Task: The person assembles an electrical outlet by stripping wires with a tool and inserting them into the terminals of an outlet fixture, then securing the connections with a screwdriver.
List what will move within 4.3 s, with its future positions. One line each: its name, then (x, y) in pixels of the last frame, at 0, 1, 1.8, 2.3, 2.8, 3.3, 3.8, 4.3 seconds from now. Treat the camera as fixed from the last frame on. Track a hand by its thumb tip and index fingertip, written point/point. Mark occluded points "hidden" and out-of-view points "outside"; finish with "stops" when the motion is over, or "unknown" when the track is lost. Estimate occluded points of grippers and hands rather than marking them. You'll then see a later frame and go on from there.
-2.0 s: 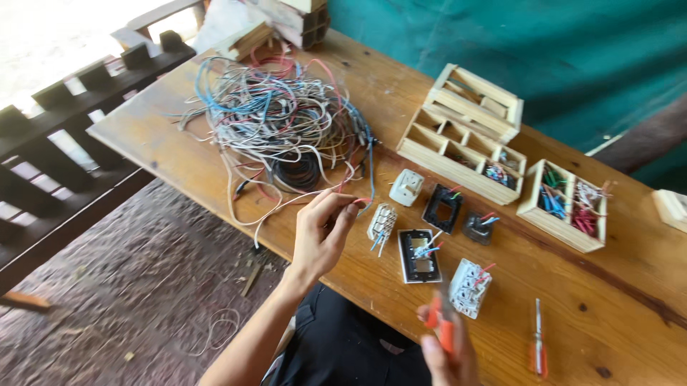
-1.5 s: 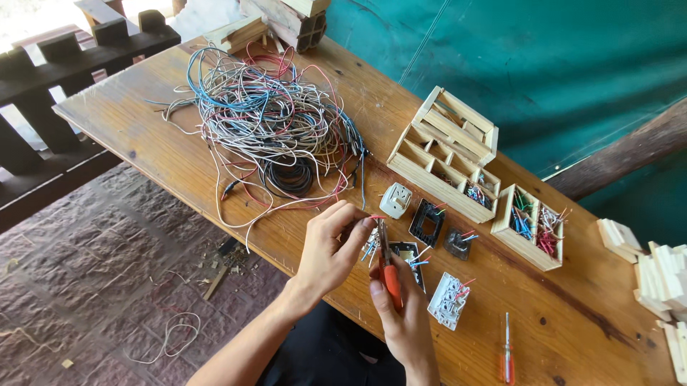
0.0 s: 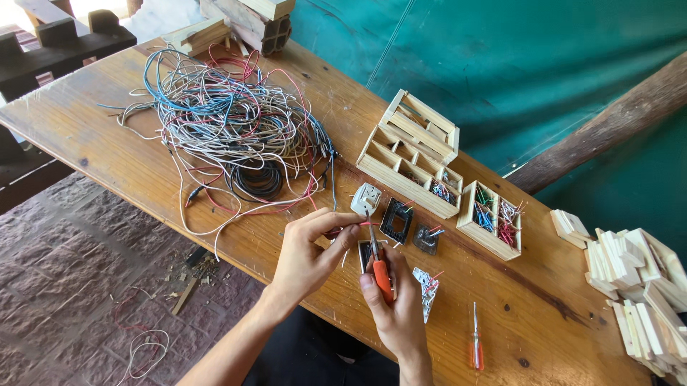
orange-handled cutting shears: (379, 268) (375, 276) (409, 275) (392, 288) (388, 294) (399, 290) stops
left hand: (358, 228)/(366, 224) (356, 234)/(359, 235) (373, 254)/(381, 259) (374, 253)/(374, 254) (370, 245)/(354, 260) (377, 249)/(373, 248) (380, 255)/(362, 258) (378, 251)/(357, 258)
right hand: (365, 276)/(370, 257) (367, 279)/(378, 250) (399, 279)/(418, 252) (393, 296)/(410, 266) (386, 302)/(400, 273) (382, 301)/(385, 275) (381, 306)/(380, 270) (380, 305)/(381, 269)

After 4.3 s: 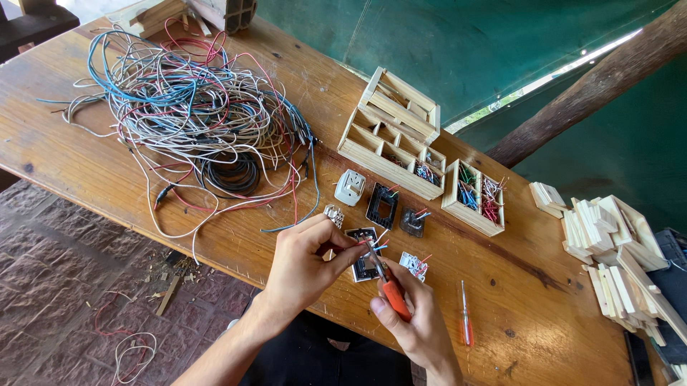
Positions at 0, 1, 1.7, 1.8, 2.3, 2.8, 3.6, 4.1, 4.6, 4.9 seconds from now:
orange-handled cutting shears: (388, 284) (370, 303) (396, 285) (394, 285) (393, 286) (390, 289) (396, 304) (441, 308) (501, 269) (488, 262)
long red wire: (295, 206) (285, 207) (293, 208) (293, 208) (293, 208) (295, 207) (311, 202) (335, 202) (349, 210) (348, 212)
left hand: (367, 246)/(345, 255) (353, 231)/(338, 238) (371, 242)/(367, 245) (372, 241)/(364, 248) (381, 255)/(360, 253) (381, 260)/(344, 255) (381, 264)/(393, 246) (377, 269)/(373, 268) (401, 292)/(400, 295) (398, 292)/(397, 296)
right hand: (372, 301)/(371, 262) (371, 317)/(380, 264) (384, 296)/(388, 261) (381, 298)/(382, 264) (378, 301)/(377, 285) (375, 305)/(370, 280) (384, 321)/(374, 282) (406, 310)/(401, 310) (495, 267)/(473, 261) (476, 259)/(456, 256)

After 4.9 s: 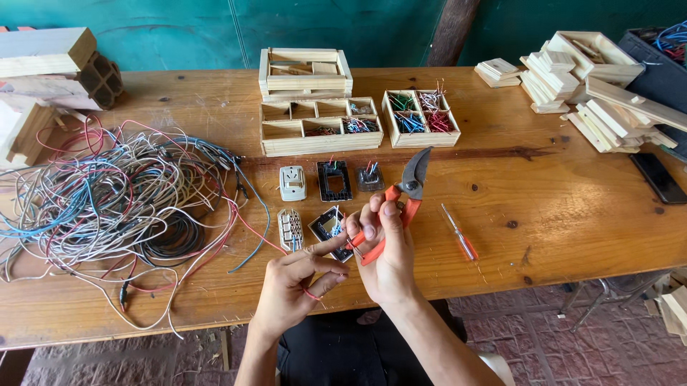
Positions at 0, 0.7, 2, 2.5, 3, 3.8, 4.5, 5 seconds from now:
orange-handled cutting shears: (401, 202) (435, 240) (438, 250) stops
long red wire: (252, 231) (253, 237) (240, 235) hidden hidden (235, 250) (224, 256) (221, 254)
left hand: (343, 273)/(343, 277) (338, 266)/(339, 264) (324, 263)/(317, 253) unknown
right hand: (390, 205)/(375, 211) (425, 247)/(444, 238) (408, 202)/(409, 195) (365, 121)/(366, 118) (366, 120)/(364, 120) (311, 253)/(301, 243) (315, 247)/(310, 246) (320, 250)/(313, 235)

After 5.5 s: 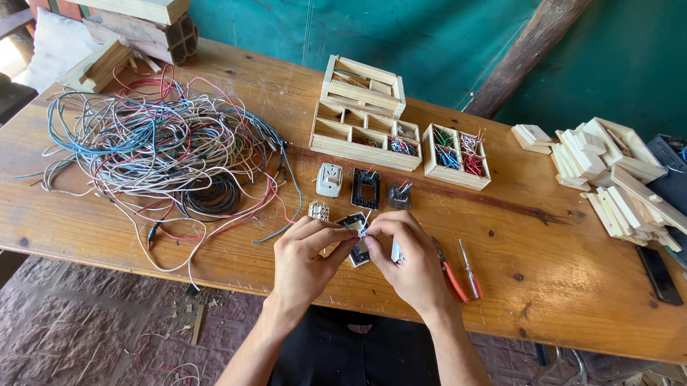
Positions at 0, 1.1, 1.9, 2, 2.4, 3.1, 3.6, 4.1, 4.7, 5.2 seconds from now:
left hand: (354, 236)/(356, 233) (353, 236)/(355, 240) (353, 240)/(354, 245) (350, 239)/(351, 245) (353, 240)/(351, 247) (352, 239)/(351, 245) (353, 242)/(349, 255) (353, 242)/(350, 251) (349, 240)/(344, 251) (351, 243)/(348, 257)
right hand: (367, 237)/(366, 229) (368, 237)/(365, 235) (367, 238)/(365, 237) (365, 240)/(363, 236) (370, 241)/(370, 230) (373, 238)/(368, 234) (370, 251)/(369, 252) (367, 238)/(362, 239) (374, 238)/(376, 227) (364, 250)/(361, 252)

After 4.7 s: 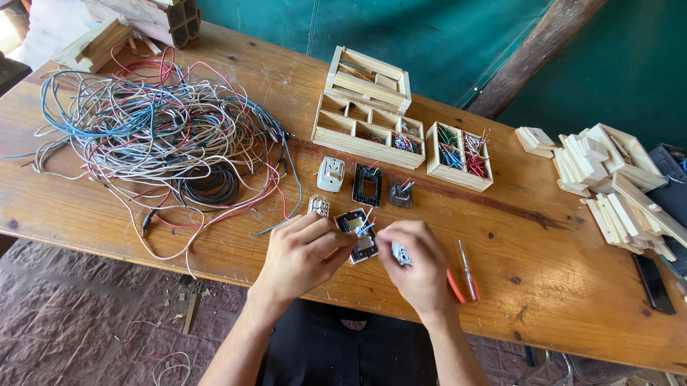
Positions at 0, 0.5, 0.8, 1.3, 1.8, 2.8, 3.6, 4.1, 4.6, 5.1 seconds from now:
orange-handled cutting shears: (452, 282) (452, 282) (452, 282) (452, 282) (452, 282) (452, 282) (441, 270) (450, 269) (408, 261) (345, 250)
long red wire: (283, 208) (289, 205) (287, 207) (292, 204) (289, 202) (306, 195) (304, 190) (304, 193) (293, 195) (287, 193)
left hand: (352, 236)/(347, 248) (354, 240)/(350, 254) (353, 239)/(347, 250) (359, 244)/(354, 253) (356, 236)/(355, 237) (350, 233)/(352, 234) (339, 220)/(348, 212) (323, 212)/(333, 214) (325, 209)/(331, 213) (323, 212)/(330, 188)
right hand: (377, 236)/(379, 224) (366, 247)/(363, 249) (370, 241)/(374, 226) (368, 248)/(368, 251) (369, 239)/(364, 237) (438, 261)/(452, 240) (434, 290)/(451, 273) (443, 287)/(465, 271) (428, 293)/(406, 255) (343, 268)/(349, 229)

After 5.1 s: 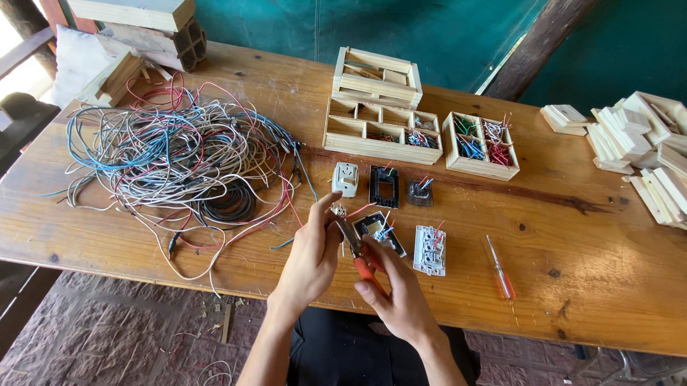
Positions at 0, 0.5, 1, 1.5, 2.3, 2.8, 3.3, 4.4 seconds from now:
orange-handled cutting shears: (361, 262) (363, 266) (360, 274) (366, 284) (452, 219) (444, 215) (464, 232) (489, 272)
long red wire: (294, 211) (299, 209) (301, 212) (305, 213) (325, 214) stops
short red wire piece: hidden hidden hidden (348, 231) (396, 254) (387, 246) (377, 234) (434, 266)
left hand: (335, 224)/(341, 198) (342, 221)/(350, 224) (339, 239)/(345, 247) (340, 241)/(342, 248) (396, 261)/(398, 265) (388, 249)/(389, 255) (378, 242)/(380, 246) (284, 230)/(264, 214)
right hand: (361, 280)/(365, 238) (361, 280)/(371, 240) (355, 294)/(364, 250) (367, 308)/(357, 277) (483, 231)/(437, 213) (475, 227)/(430, 207) (486, 239)/(452, 228) (435, 268)/(429, 259)

